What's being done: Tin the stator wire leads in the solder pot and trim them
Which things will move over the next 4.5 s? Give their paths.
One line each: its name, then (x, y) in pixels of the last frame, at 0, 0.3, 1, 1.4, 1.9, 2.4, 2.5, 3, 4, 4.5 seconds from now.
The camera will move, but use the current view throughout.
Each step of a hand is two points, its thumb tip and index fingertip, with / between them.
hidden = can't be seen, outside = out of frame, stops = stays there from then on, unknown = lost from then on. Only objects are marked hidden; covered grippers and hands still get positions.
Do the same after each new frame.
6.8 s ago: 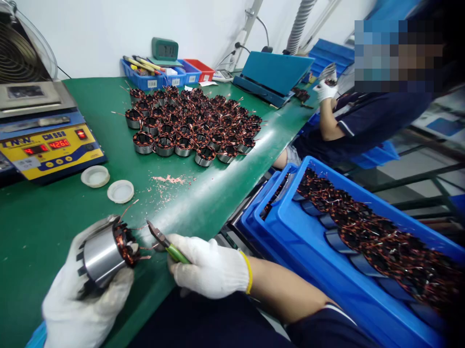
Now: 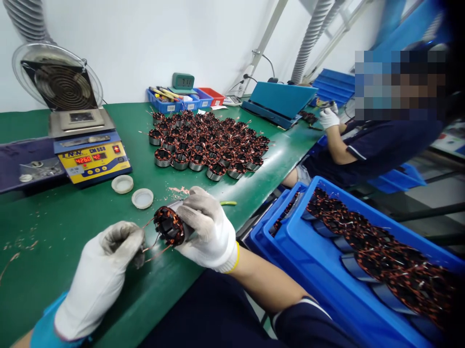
copper-wound stator: (171, 224) (163, 191) (143, 189) (149, 170) (144, 176) (72, 91) (72, 98) (78, 89) (59, 87) (124, 190)
left hand: (147, 230)/(138, 242) (140, 221)/(142, 237) (163, 245)/(165, 249) (163, 244)/(166, 247) (164, 244)/(166, 248) (163, 246)/(166, 248) (164, 243)/(166, 247) (165, 244)/(167, 247) (162, 242)/(162, 248) (134, 227)/(131, 207)
right hand: (174, 232)/(173, 212) (163, 202)/(157, 179) (139, 185)/(143, 185) (140, 179)/(148, 179) (141, 181)/(148, 186) (80, 99)/(77, 101) (83, 108)/(79, 111) (90, 98)/(69, 85) (67, 104)/(62, 86) (100, 211)/(114, 164)

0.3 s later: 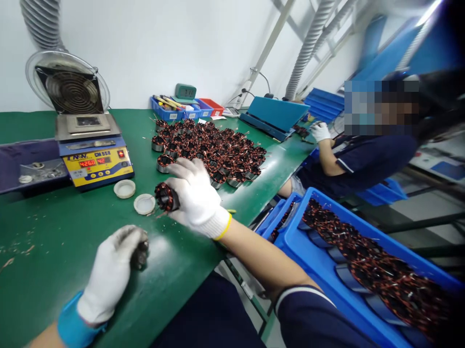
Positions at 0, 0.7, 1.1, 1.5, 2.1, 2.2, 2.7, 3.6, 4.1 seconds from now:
copper-wound stator: (168, 196) (147, 194) (154, 175) (149, 181) (83, 95) (81, 102) (89, 94) (71, 90) (131, 194)
left hand: (144, 226)/(145, 243) (165, 251)/(167, 255) (165, 251)/(167, 254) (166, 251)/(167, 254) (165, 252)/(167, 255) (166, 250)/(167, 254) (166, 250)/(168, 254) (164, 249)/(164, 254) (141, 232)/(135, 212)
right hand: (167, 207)/(163, 185) (143, 190)/(146, 190) (145, 183)/(152, 184) (145, 186)/(152, 191) (90, 103)/(87, 104) (91, 112)/(87, 114) (100, 103)/(81, 89) (77, 107)/(73, 90) (107, 215)/(122, 168)

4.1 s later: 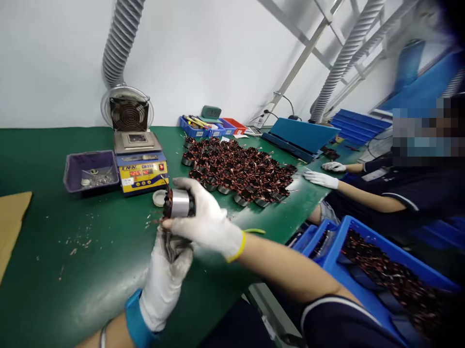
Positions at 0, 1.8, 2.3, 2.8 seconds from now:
copper-wound stator: (179, 205) (401, 280) hidden hidden
copper-wound stator: hidden (233, 182) (245, 192) (243, 212)
right hand: (161, 221)/(170, 181) (364, 286)/(384, 266) (234, 195)/(240, 186) (233, 227)/(235, 218)

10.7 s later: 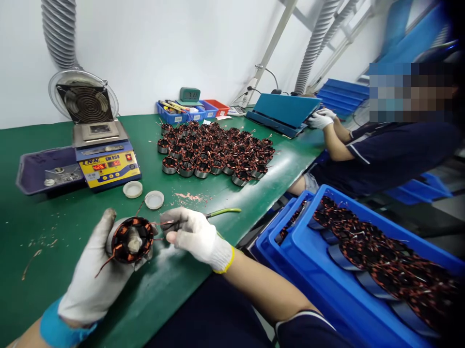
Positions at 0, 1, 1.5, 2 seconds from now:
copper-wound stator: hidden hidden (145, 241) (160, 246)
right hand: (162, 241)/(160, 223) (181, 238)/(182, 240) (176, 248)/(182, 243) (174, 252)/(178, 248)

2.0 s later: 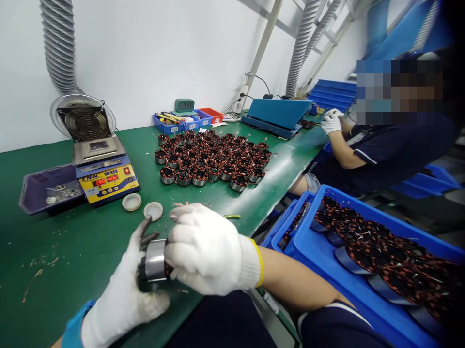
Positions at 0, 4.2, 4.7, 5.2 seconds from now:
copper-wound stator: (158, 261) hidden (130, 249) (162, 249)
right hand: (170, 267)/(175, 261) (162, 272)/(161, 266) (168, 241)/(168, 234) (143, 277)/(149, 230)

